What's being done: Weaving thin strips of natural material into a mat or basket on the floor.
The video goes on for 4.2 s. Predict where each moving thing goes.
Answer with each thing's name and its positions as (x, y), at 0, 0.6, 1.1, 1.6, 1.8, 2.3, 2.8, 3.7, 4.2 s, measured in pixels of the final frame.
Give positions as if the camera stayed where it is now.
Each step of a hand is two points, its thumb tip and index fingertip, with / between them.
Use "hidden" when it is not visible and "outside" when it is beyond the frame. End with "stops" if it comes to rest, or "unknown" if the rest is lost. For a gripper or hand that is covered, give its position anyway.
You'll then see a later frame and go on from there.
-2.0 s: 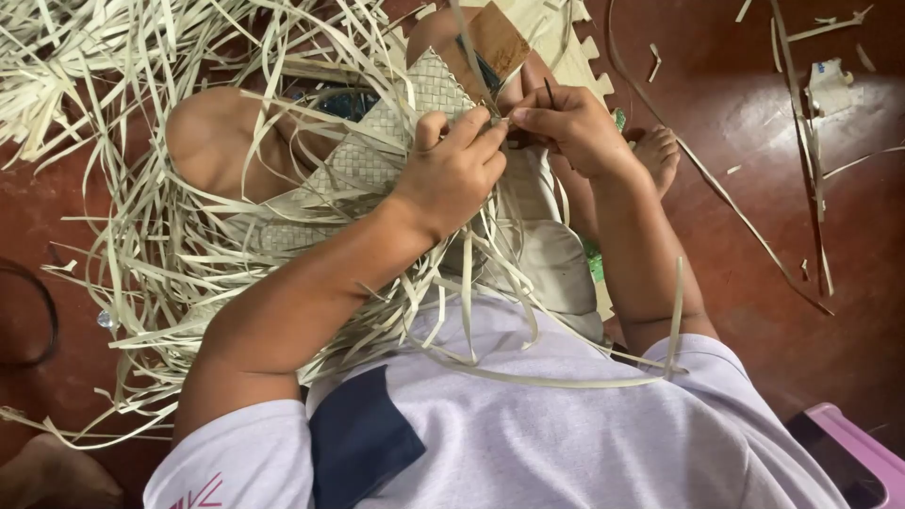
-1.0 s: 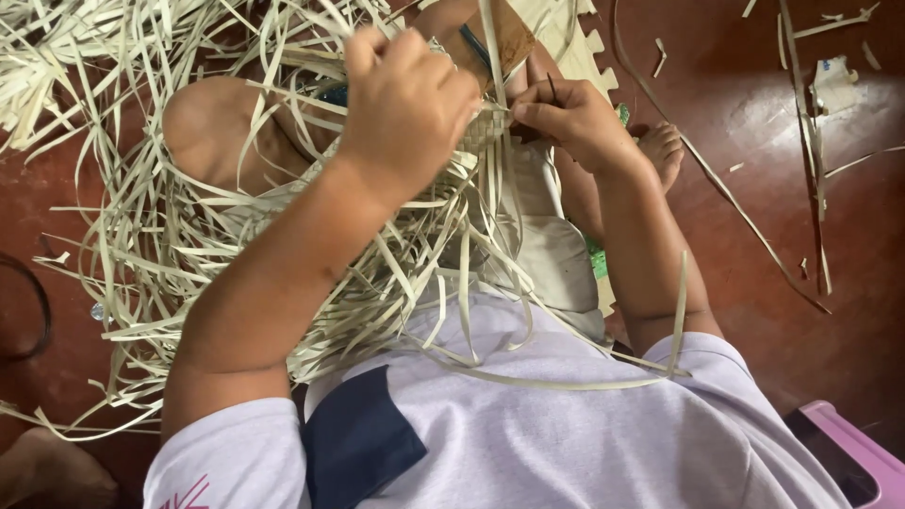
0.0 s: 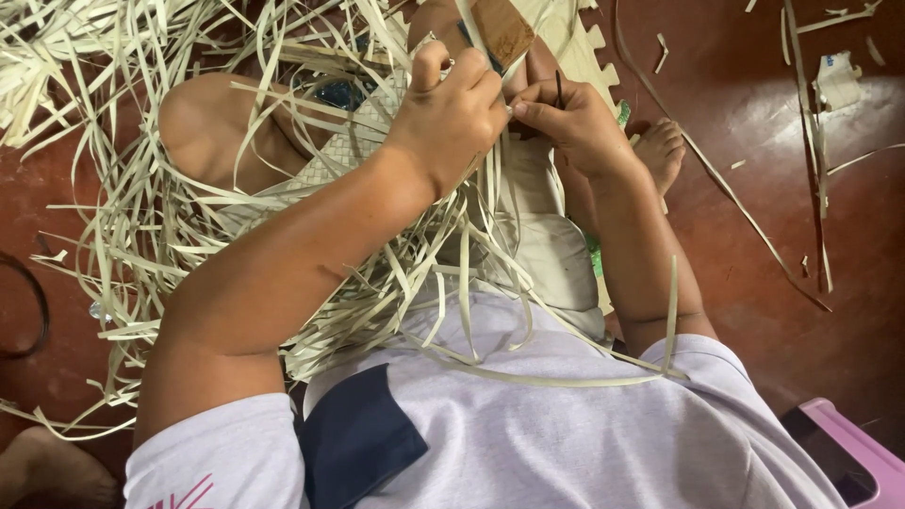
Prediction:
left hand: (468, 110)/(482, 122) (456, 103)/(480, 122) (470, 105)/(484, 113) (472, 89)/(490, 107) (487, 103)/(488, 109) (473, 93)/(486, 104) (474, 88)/(489, 105) (480, 97)/(504, 96) (514, 100)/(518, 81)
right hand: (515, 107)/(514, 110) (556, 103)/(533, 85) (541, 109)/(523, 109) (540, 104)/(542, 118) (539, 111)/(520, 117) (526, 116)/(517, 107) (522, 116)/(518, 113) (537, 112)/(523, 100) (573, 87)/(574, 79)

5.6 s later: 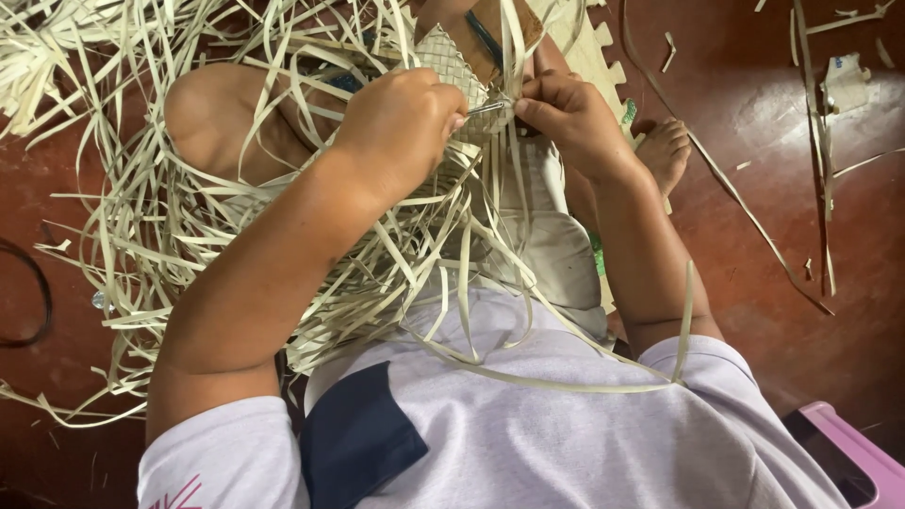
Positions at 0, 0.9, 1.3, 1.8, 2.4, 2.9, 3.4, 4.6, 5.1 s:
woven straw mat: (396, 134) (395, 131) (370, 138) (359, 145) (347, 145) (342, 168) stops
thin red-handled metal tool: (484, 109) (496, 101) (501, 111) hidden hidden hidden hidden (435, 142) (435, 142)
pale leaf strip: (532, 42) (532, 42) (532, 42) outside (655, 34) (566, 75) (515, 103) (562, 143) (565, 183)
left hand: (447, 115)/(438, 139) (476, 115)/(481, 109) (478, 110)/(482, 110) (461, 119)/(473, 116) (513, 126)/(508, 101) (543, 70)/(545, 62) (514, 114)/(511, 96) (553, 157)/(537, 184) (556, 200)/(543, 218)
right hand: (516, 104)/(517, 113) (528, 110)/(526, 115) (531, 116)/(521, 114) (540, 14)/(555, 38) outside (605, 72)/(562, 83) (537, 97)/(539, 96) (559, 149)/(567, 158) (569, 187)/(557, 192)

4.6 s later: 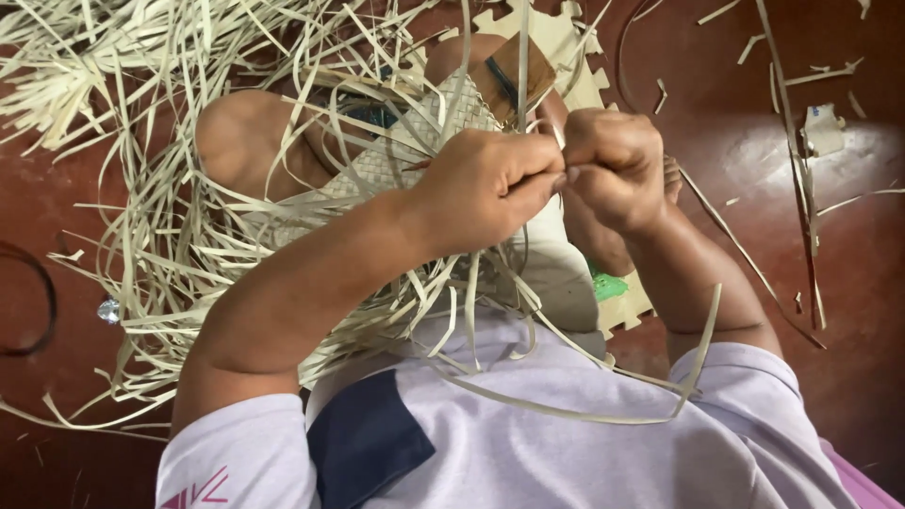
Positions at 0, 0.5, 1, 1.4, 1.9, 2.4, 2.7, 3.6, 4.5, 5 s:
pale leaf strip: (563, 163) (565, 195) (576, 121) (552, 112) (525, 102) (504, 94) (525, 106) (533, 136) (621, 91) (630, 78)
left hand: (555, 173)/(541, 198) (559, 208)/(547, 225) (545, 147)/(527, 187) (562, 206)/(513, 233) (553, 266)/(533, 290) unknown
right hand: (560, 170)/(567, 179) (569, 202)/(558, 207) (579, 167)/(576, 190) (534, 237)/(544, 234) (539, 294)/(559, 287) (561, 111)/(548, 122) (548, 120)/(538, 126) (536, 165)/(547, 174) (660, 46)/(655, 39) (656, 73)/(657, 63)

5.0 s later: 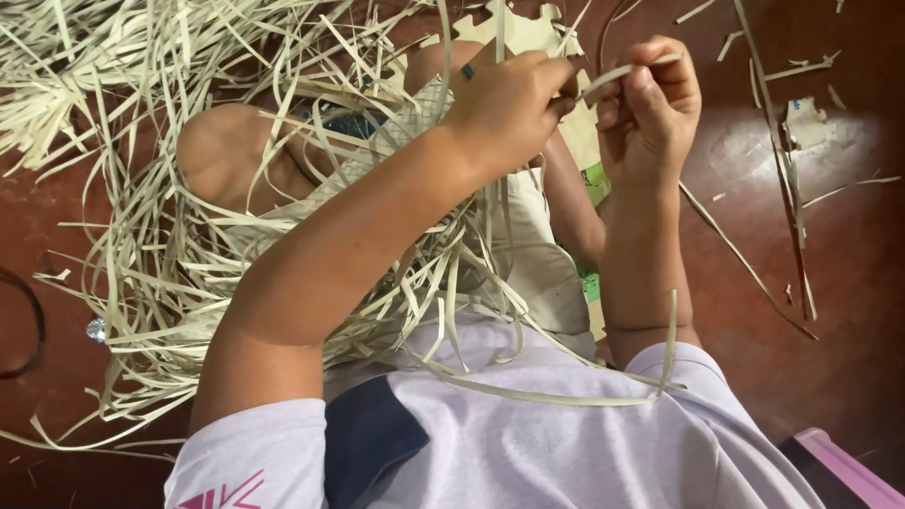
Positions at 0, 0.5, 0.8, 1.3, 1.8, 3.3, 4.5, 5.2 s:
pale leaf strip: (611, 76) (578, 81) (550, 98) (548, 99) (516, 124) (506, 144) (503, 140) (503, 148)
left hand: (557, 102)/(564, 101) (576, 86)/(601, 52) (544, 98)/(557, 82) (541, 102)/(535, 110) (505, 132)/(499, 126) (436, 168)/(440, 163) (447, 163)/(444, 157) (435, 178)/(447, 160)
right hand: (637, 71)/(638, 60) (582, 88)/(597, 59) (557, 104)/(582, 69) (547, 102)/(562, 91) (539, 122)/(537, 120) (510, 138)/(514, 137) (511, 143)/(507, 124) (497, 162)/(508, 136)

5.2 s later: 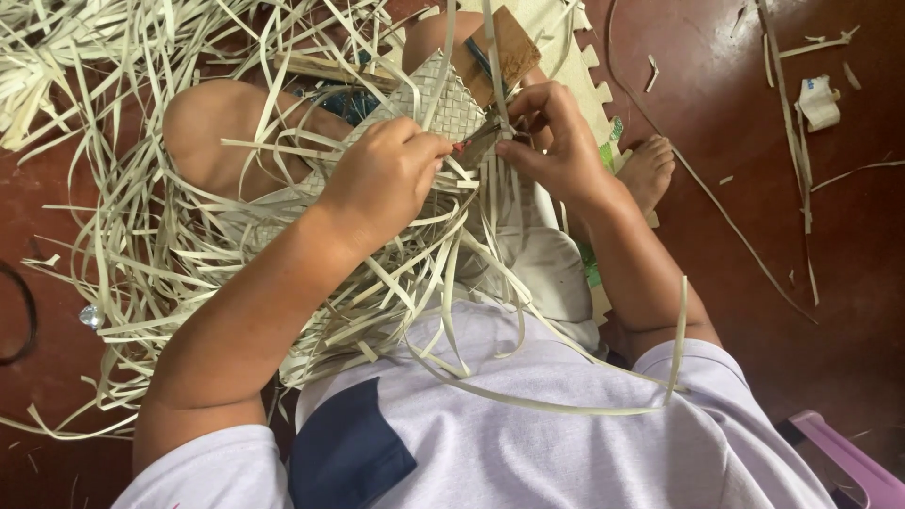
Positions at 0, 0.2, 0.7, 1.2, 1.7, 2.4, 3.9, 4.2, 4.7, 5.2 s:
thin red-handled metal tool: (460, 146) (456, 143) (457, 146) (458, 144) (460, 146) (462, 152) (364, 155) (335, 172) (387, 136) (359, 156)
pale leaf strip: (509, 130) (511, 126) (513, 118) (519, 112) (521, 128) (520, 126) (456, 138) (454, 136) (465, 142) (445, 133)
left hand: (437, 162)/(449, 143) (435, 160)/(446, 144) (433, 162)/(446, 147) (439, 158)/(442, 154) (440, 158)/(445, 156) (443, 172)/(452, 166) (341, 176)/(362, 151) (366, 181)/(353, 166) (369, 162)/(393, 116) (378, 151)/(388, 152)
right hand: (502, 145)/(514, 117) (530, 121)/(516, 111) (516, 126)/(525, 131) (502, 148)/(508, 147) (495, 133)/(501, 133) (497, 127)/(502, 131) (514, 119)/(508, 106) (521, 114)/(517, 112) (520, 120)/(514, 114) (517, 110)/(518, 112)

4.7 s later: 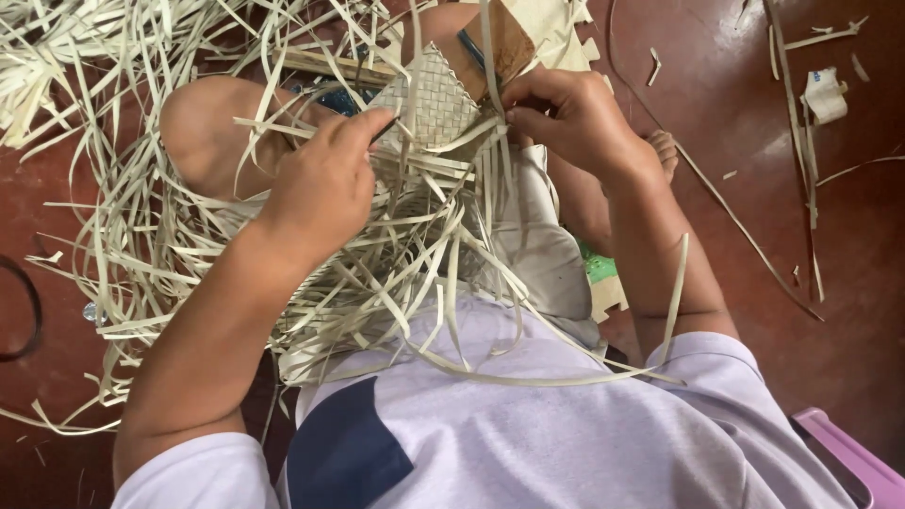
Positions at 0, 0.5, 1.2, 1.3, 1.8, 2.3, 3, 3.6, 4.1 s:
woven straw mat: (396, 133) (394, 134) (363, 149) (364, 148) (366, 143) (363, 149) (359, 151) (371, 149) (381, 148)
thin red-handled metal tool: (379, 133) (351, 154) (384, 100) (389, 92) (395, 77) (387, 93) (379, 100) (397, 125) (388, 134)
pale leaf strip: (460, 139) (439, 129) (505, 118) hidden hidden hidden hidden (483, 121) (476, 127)
left hand: (361, 160)/(385, 113) (370, 149)/(381, 149) (455, 132)/(465, 132) (473, 112)/(473, 121) (502, 123)/(486, 118) (492, 128)/(476, 127) (495, 115)/(468, 109) (481, 140)/(444, 128) (467, 147)/(432, 136)
right hand: (514, 116)/(508, 110) (511, 106)/(512, 108) (519, 120)/(514, 106) (518, 120)/(513, 109) (524, 112)/(525, 110) (521, 108)/(520, 109) (519, 104)/(529, 116) (496, 129)/(513, 96) (518, 112)/(515, 93)

